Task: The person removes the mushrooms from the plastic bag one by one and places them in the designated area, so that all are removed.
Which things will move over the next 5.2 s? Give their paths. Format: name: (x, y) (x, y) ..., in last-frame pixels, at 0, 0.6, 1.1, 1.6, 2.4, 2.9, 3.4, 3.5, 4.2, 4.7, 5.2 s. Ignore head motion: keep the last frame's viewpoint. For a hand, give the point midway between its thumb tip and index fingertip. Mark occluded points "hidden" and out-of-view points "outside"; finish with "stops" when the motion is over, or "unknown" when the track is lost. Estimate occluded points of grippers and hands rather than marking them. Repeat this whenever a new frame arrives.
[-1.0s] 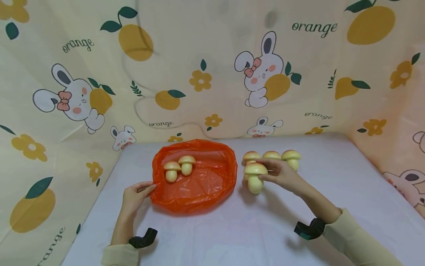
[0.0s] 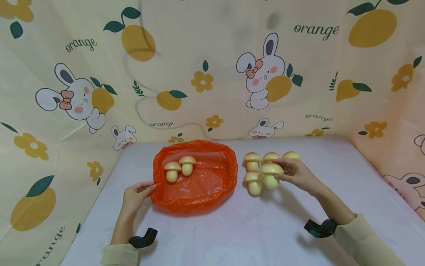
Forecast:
right hand: (276, 169) (280, 169) (281, 172) (280, 174) (280, 174) (280, 174) (282, 173) (283, 172) (283, 163) (273, 165) (261, 168)

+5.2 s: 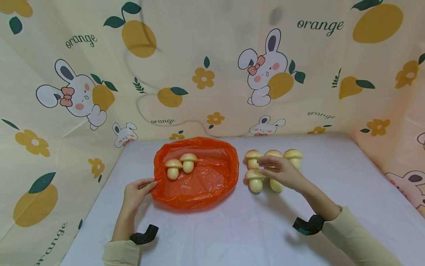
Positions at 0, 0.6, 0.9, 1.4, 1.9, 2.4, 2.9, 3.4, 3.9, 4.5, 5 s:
right hand: (262, 166) (249, 168) (243, 170) (224, 175) (213, 173) (205, 171) (196, 170) (194, 167) stops

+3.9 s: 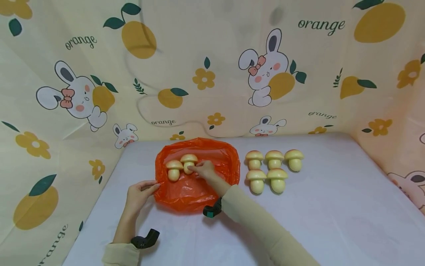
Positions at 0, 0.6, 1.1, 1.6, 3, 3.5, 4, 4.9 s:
yellow toy mushroom: (189, 163) (189, 163) (189, 163) (190, 162) (190, 163) (191, 164) (193, 164) (204, 165)
right hand: (195, 167) (193, 168) (193, 168) (195, 167) (194, 167) (196, 168) (198, 168) (210, 168)

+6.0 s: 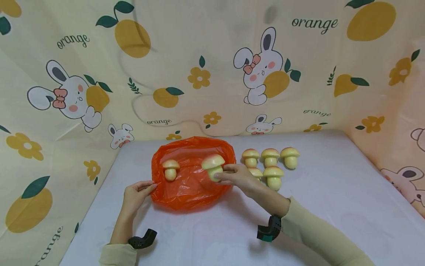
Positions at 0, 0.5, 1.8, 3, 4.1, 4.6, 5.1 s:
yellow toy mushroom: (214, 167) (224, 170) (247, 169) (278, 164) (294, 167) (295, 170) (297, 173)
right hand: (223, 170) (230, 175) (253, 175) (284, 171) (300, 172) (302, 175) (303, 179)

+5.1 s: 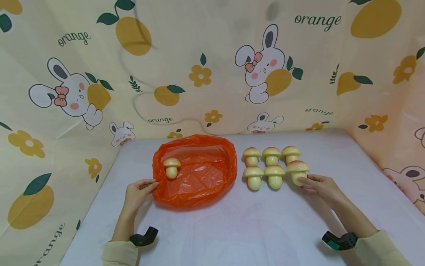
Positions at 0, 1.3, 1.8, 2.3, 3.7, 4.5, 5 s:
right hand: (304, 178) (304, 181) (306, 180) (312, 176) (273, 177) (245, 181) (229, 184)

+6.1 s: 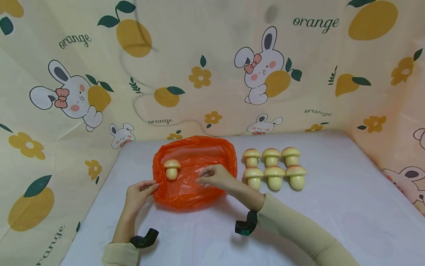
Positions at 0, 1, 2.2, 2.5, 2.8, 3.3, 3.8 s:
right hand: (201, 178) (186, 174) (177, 171) (176, 173) (174, 174) (176, 175) (178, 171)

